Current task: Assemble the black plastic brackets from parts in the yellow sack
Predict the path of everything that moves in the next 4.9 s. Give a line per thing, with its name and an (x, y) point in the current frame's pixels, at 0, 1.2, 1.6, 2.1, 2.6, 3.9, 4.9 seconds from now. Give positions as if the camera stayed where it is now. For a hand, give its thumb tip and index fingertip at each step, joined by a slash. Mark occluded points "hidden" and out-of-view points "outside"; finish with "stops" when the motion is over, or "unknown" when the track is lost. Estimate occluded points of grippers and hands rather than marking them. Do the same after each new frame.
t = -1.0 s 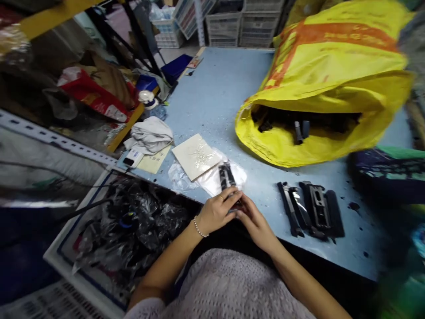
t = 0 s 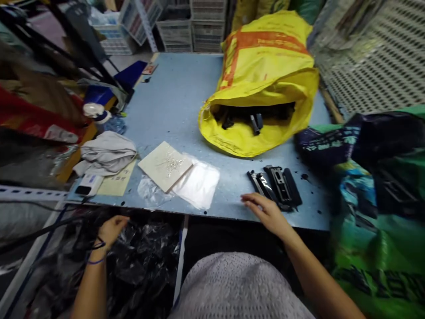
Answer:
black plastic bracket: (261, 187) (215, 198) (172, 206) hidden hidden hidden hidden
black plastic bracket: (279, 186) (279, 186) (279, 186) (270, 187) (231, 166) hidden hidden
black plastic bracket: (292, 188) (292, 188) (292, 188) (292, 188) (292, 188) (292, 190) (220, 181)
clear plastic bag: (199, 183) (205, 180) (172, 201) hidden hidden hidden hidden
right hand: (249, 203)/(241, 198) (214, 197)/(212, 200) (209, 222)/(197, 211) (275, 176)/(262, 171) (233, 175)/(226, 176) (296, 178)/(278, 171) (225, 198)/(222, 185)

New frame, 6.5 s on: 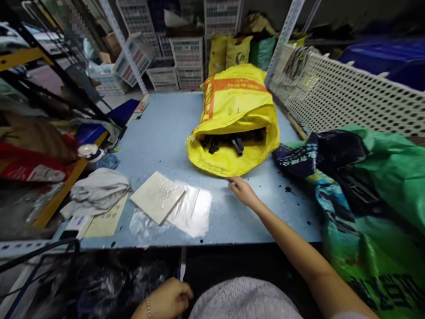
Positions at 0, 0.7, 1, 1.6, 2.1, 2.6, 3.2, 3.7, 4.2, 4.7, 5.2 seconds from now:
black plastic bracket: hidden hidden hidden hidden (240, 200) (241, 205) (251, 200) (256, 211) (260, 216) stops
black plastic bracket: hidden hidden hidden hidden (251, 161) (251, 161) (251, 161) (242, 159) (238, 192) (233, 198) (227, 201)
left hand: (191, 307)/(193, 307) (225, 122)/(217, 114) unknown
right hand: (228, 185)/(223, 180) (239, 114)/(242, 113) (234, 124)/(235, 123) (245, 168)/(245, 161) (252, 208)/(245, 202) (243, 217)/(242, 221) (256, 215)/(257, 228) (246, 156)/(241, 153) (248, 175)/(243, 176) (240, 178)/(242, 189) (237, 185)/(237, 192)

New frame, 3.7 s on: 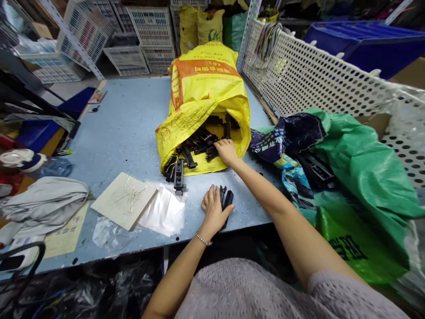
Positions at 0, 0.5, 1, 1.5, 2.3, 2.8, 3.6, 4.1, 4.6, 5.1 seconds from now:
black plastic bracket: (225, 204) (221, 214) stops
black plastic bracket: (214, 151) (204, 188) (198, 196) (195, 198) (226, 201) stops
black plastic bracket: hidden hidden hidden hidden (197, 176) (191, 189) (216, 198) stops
black plastic bracket: hidden hidden hidden hidden hidden (202, 151) (202, 156) (188, 187) (198, 205) (179, 199)
left hand: (229, 203)/(217, 184) (201, 189)/(207, 184) (199, 189)/(202, 185) (203, 197)/(201, 188) (201, 172)/(206, 170) (193, 184)/(196, 181) (200, 196)/(192, 183) (199, 190)/(197, 180) (203, 224)/(198, 193) (177, 190)/(193, 175)
right hand: (218, 147)/(214, 143) (216, 168)/(212, 170) (208, 172)/(211, 182) (207, 178)/(208, 186) (214, 185)/(208, 180) (199, 202)/(207, 207) (207, 160)/(207, 158) (199, 176)/(205, 186) (198, 203)/(205, 213) (191, 215)/(197, 222)

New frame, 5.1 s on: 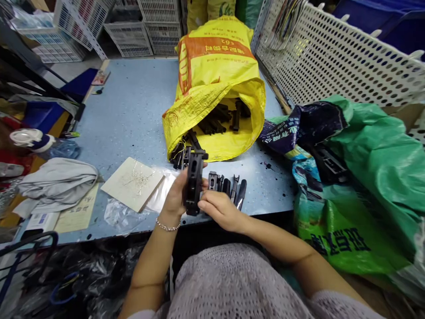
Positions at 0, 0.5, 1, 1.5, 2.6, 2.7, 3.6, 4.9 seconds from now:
black plastic bracket: (194, 182) (206, 190) (207, 200) (207, 200) (207, 200) (207, 200) (207, 200) (213, 209)
black plastic bracket: (185, 157) (185, 161) (202, 180) (189, 177) (188, 199) (196, 191) (181, 203) hidden
clear plastic bag: (162, 191) (162, 191) (162, 191) (162, 191) (162, 191) (162, 191) (171, 193) hidden
left hand: (189, 175)/(204, 162) (211, 189)/(198, 176) (205, 170)/(206, 162) (188, 174)/(194, 174) (183, 198)/(179, 186) unknown
right hand: (202, 200)/(207, 207) (196, 145)/(200, 144) (217, 171)/(213, 171) (201, 198)/(206, 199) (203, 218)/(202, 197) (205, 213)/(205, 197) (196, 202)/(191, 215) (213, 189)/(203, 193)

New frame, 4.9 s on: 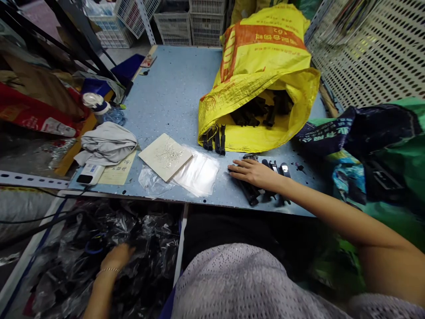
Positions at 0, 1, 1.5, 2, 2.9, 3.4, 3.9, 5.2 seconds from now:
black plastic bracket: (256, 173) (256, 173) (256, 173) (256, 173) (256, 177) (224, 154) (212, 179) hidden
black plastic bracket: (247, 187) (213, 158) (209, 173) (168, 184) hidden hidden hidden hidden
clear plastic bag: (198, 174) (200, 173) (200, 169) (181, 180) hidden hidden hidden hidden
left hand: (137, 245)/(133, 253) (198, 176)/(196, 175) (201, 186)/(207, 169) (200, 212)/(207, 194) (189, 200)/(191, 204) (198, 173)/(198, 174) (195, 180)/(199, 162) (184, 212)/(182, 209)
right hand: (241, 175)/(230, 177) (217, 168)/(212, 170) (215, 182)/(212, 180) unknown

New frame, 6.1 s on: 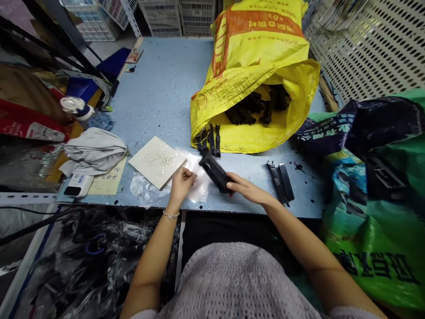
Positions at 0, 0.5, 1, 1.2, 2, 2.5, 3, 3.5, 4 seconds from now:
black plastic bracket: (282, 183) (282, 183) (282, 183) (282, 183) (282, 183) (278, 183) (244, 178) (206, 188) (215, 183)
black plastic bracket: (216, 173) (211, 178) (203, 184) (202, 178) hidden hidden hidden hidden hidden
clear plastic bag: (197, 178) (195, 168) (186, 169) (201, 174) hidden hidden hidden hidden hidden
left hand: (193, 176)/(192, 174) (192, 189)/(198, 174) (187, 195)/(186, 182) (199, 206)/(205, 195) unknown
right hand: (229, 182)/(220, 176) (219, 184)/(215, 185) (211, 195)/(209, 195) (212, 190)/(215, 175) (200, 218)/(194, 216) (283, 173)/(284, 162) (252, 180)/(251, 173) (219, 196)/(214, 178) (218, 193)/(216, 180)

